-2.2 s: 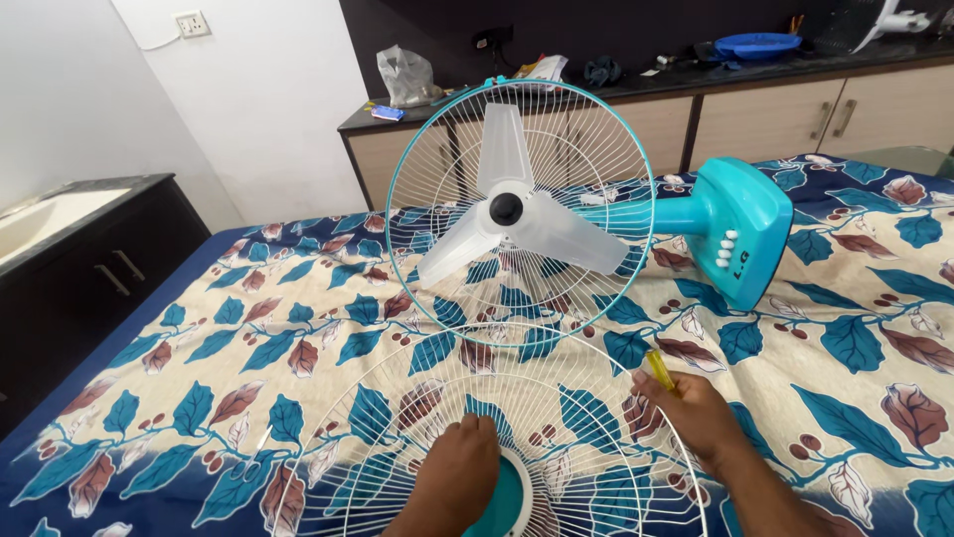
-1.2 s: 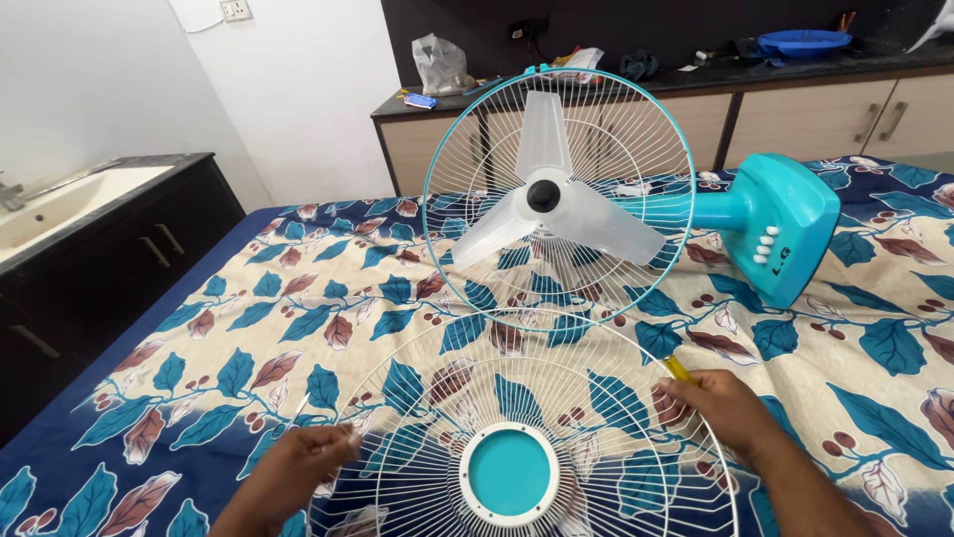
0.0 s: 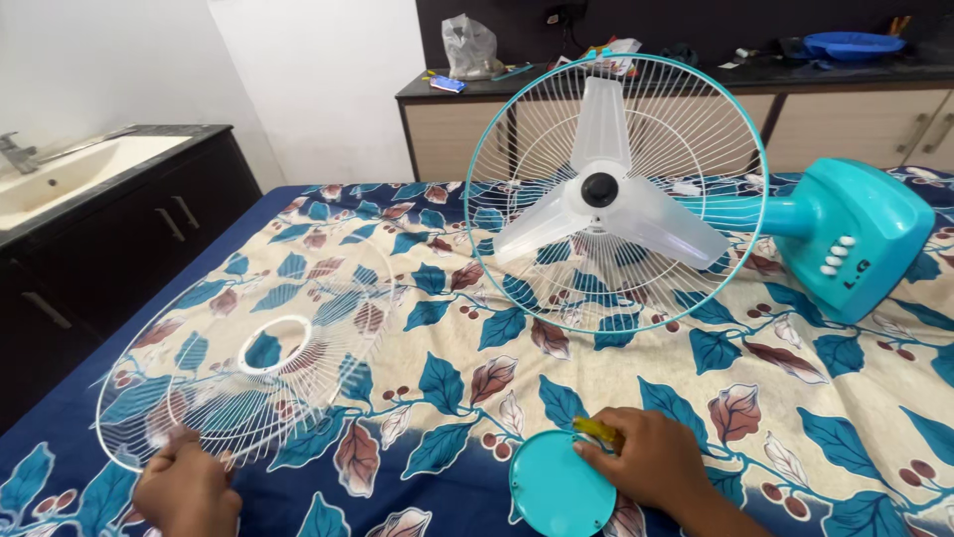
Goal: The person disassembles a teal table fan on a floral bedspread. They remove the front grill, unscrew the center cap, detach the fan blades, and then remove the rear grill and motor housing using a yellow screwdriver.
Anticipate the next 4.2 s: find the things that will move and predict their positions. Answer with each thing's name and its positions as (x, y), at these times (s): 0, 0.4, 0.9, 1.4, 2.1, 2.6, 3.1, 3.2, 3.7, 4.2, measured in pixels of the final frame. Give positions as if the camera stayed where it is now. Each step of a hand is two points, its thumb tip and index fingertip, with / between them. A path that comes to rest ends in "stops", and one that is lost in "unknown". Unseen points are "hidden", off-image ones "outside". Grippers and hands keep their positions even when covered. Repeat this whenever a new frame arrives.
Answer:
white wire front grill: (261, 349) (276, 316) stops
round teal center cap: (562, 485) (562, 485) (562, 485) (557, 473) (287, 307) stops
yellow screwdriver: (599, 433) (598, 430) (602, 424) (601, 422) (597, 429) (576, 439) (302, 426) (279, 437) (282, 429) (285, 421)
left hand: (180, 427)/(200, 440) (284, 376)/(294, 384) (480, 425)/(488, 422) (508, 442)/(495, 451) (413, 392)/(415, 406) (556, 451)/(539, 443) (300, 438)/(284, 437) (270, 450)/(251, 449) (278, 465)/(259, 440) (304, 461)/(295, 446)
right hand: (577, 449)/(591, 428) (578, 443)/(589, 436) (583, 433)/(587, 424) (582, 432)/(588, 426) (584, 443)/(588, 421) (574, 450)/(565, 433) (591, 423)/(609, 405) (590, 425)/(604, 403) (589, 425)/(600, 409) (588, 426)/(598, 409)

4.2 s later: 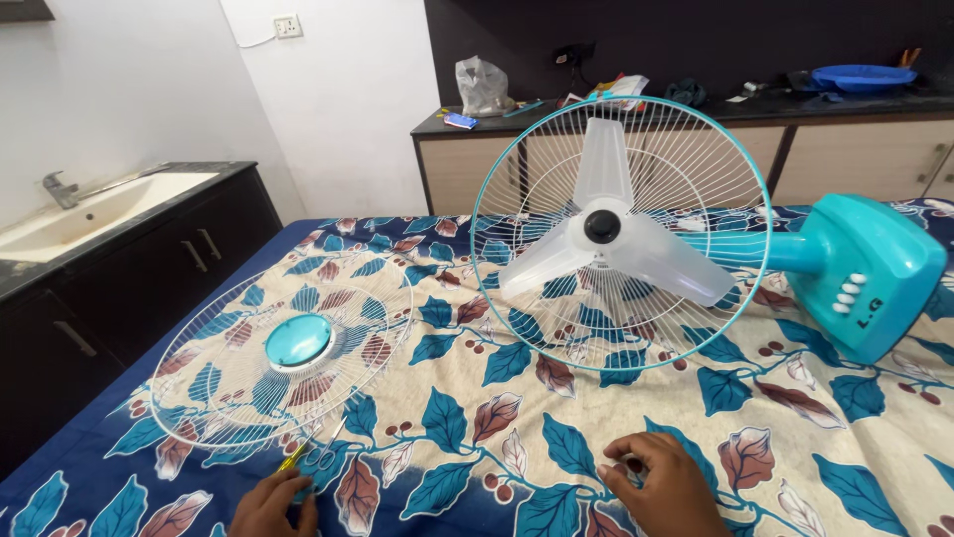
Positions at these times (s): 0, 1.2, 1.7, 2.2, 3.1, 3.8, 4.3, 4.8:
teal table fan: (718, 249) (719, 243) (729, 254) (740, 295) stops
translucent three-blade propeller: (604, 231) (604, 231) (604, 231) (604, 231) (604, 231) (617, 324) (618, 319) (627, 319)
black blade knob: (602, 227) (602, 227) (602, 227) (602, 227) (602, 227) (622, 326) stops
left hand: (313, 499)/(305, 483) (474, 394)/(506, 393) (464, 388)/(503, 387) (426, 389)/(488, 383) (576, 474)/(525, 410) (522, 435)/(521, 395) (539, 448)/(521, 399) (557, 476)/(530, 407)
right hand: (600, 470)/(611, 451) (655, 358)/(657, 344) (721, 395)/(707, 368) (756, 477)/(742, 450) (659, 378)/(688, 340) (617, 342)/(642, 314) (612, 341)/(665, 327) (616, 323)/(660, 344)

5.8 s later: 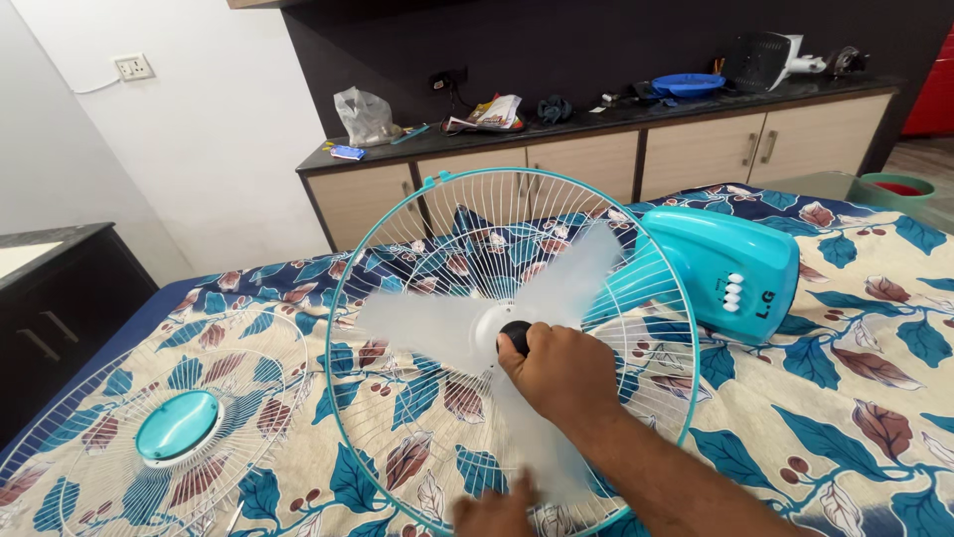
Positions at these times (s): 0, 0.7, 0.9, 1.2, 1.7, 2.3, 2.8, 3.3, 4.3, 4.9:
black blade knob: (516, 339) (511, 337) (513, 344) (506, 349) (507, 342) (506, 344) (503, 345) (507, 344) (514, 356) (493, 482)
left hand: (561, 519)/(532, 479) (432, 424)/(367, 369) (424, 421)/(356, 374) (466, 408)/(437, 382) (527, 437)/(526, 435) (530, 440)/(534, 448) (533, 443)/(537, 448) (534, 444)/(538, 448) (531, 443)/(529, 444) (481, 464)/(486, 460)
right hand: (501, 338)/(539, 356) (502, 357)/(508, 326) (506, 339)/(540, 350) (521, 363)/(502, 326) (522, 363)/(513, 326) (508, 391)/(527, 318) (508, 390)/(537, 373) (515, 391)/(551, 363) (511, 380)/(496, 340) (484, 515)/(502, 465)

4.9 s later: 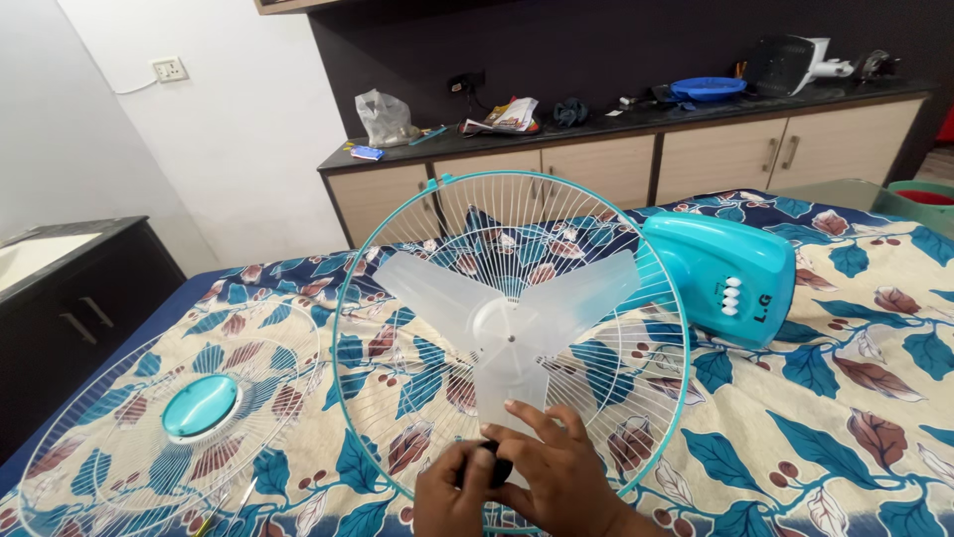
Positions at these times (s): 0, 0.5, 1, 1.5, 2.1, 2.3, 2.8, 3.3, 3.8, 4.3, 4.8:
translucent three-blade propeller: (510, 339) (510, 339) (510, 339) (510, 339) (507, 337) (508, 336) (509, 335) (504, 336) (512, 331) (520, 337) (486, 404)
black blade knob: (489, 464) (300, 481) (299, 505) (287, 498) stops
left hand: (480, 449)/(485, 447) (320, 473)/(309, 462) (313, 492)/(298, 482) (413, 432)/(388, 416) (508, 457)/(481, 404) (507, 451)/(482, 403) (514, 449)/(500, 418) (457, 434)/(415, 409) (408, 449)/(395, 437) (396, 450)/(391, 437) (380, 461)/(351, 454)
right hand: (478, 493)/(497, 448) (519, 454)/(560, 402) (512, 462)/(540, 409) (538, 441)/(573, 396) (500, 406)/(509, 334) (502, 405)/(509, 335) (507, 405)/(531, 331) (512, 346)/(521, 349) (519, 335)/(518, 331) (536, 339)/(530, 330) (522, 424)/(514, 382)

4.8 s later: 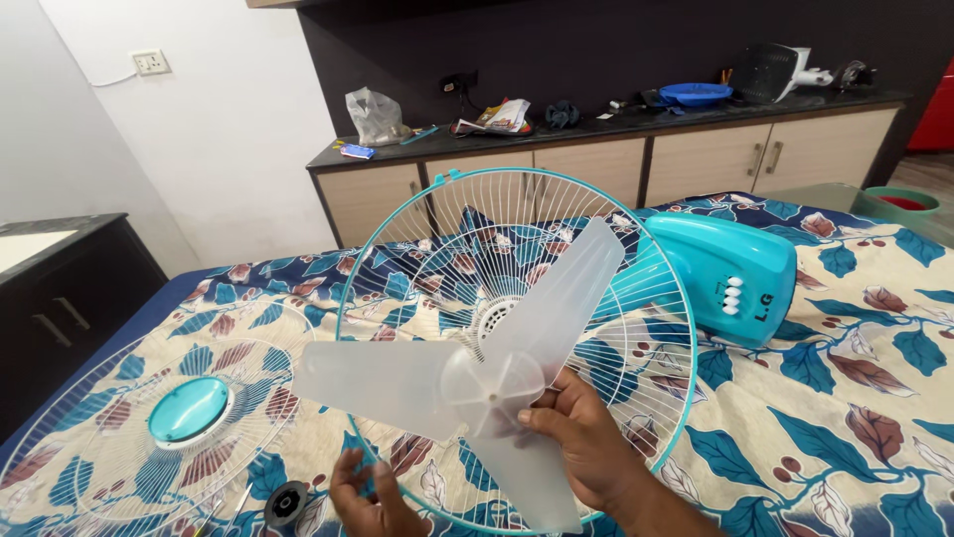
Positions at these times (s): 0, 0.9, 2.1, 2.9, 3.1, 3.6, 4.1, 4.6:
translucent three-blade propeller: (493, 397) (217, 477) outside (24, 531) stops
left hand: (379, 459)/(349, 453) outside outside outside outside (404, 452)/(364, 443) (418, 463)/(377, 418) (418, 475)/(383, 422)
right hand: (526, 417)/(517, 377) outside/(250, 509) outside/(321, 528) outside outside (489, 436)/(495, 422) (495, 364)/(529, 317) (486, 346)/(510, 309)

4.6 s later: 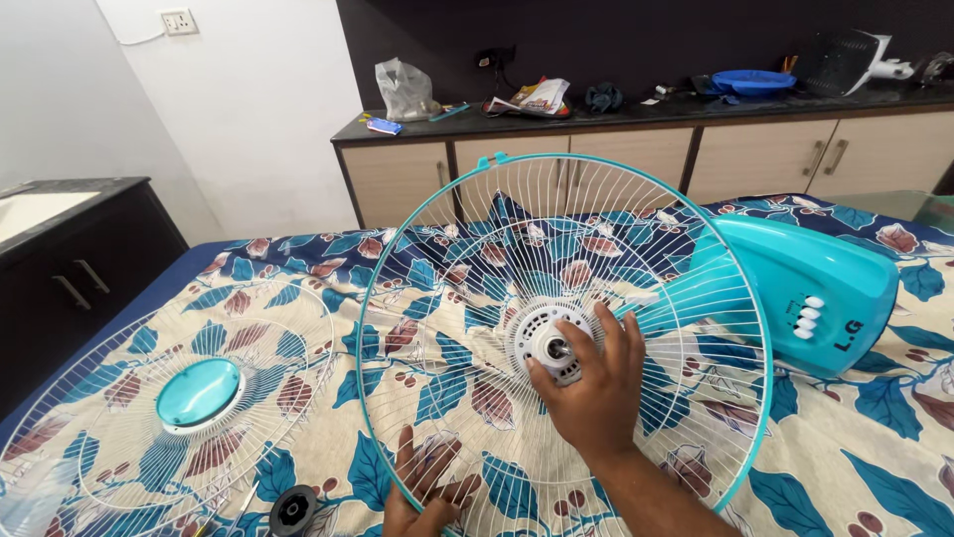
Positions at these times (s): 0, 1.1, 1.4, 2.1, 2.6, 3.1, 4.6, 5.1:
left hand: (442, 499)/(405, 430) (451, 499)/(423, 438) stops
right hand: (531, 365)/(563, 325) (559, 379)/(588, 347) (568, 377)/(587, 338) (532, 358)/(590, 326) (561, 379)/(586, 332) (544, 387)/(589, 339) (556, 382)/(579, 337) (593, 358)/(594, 350)

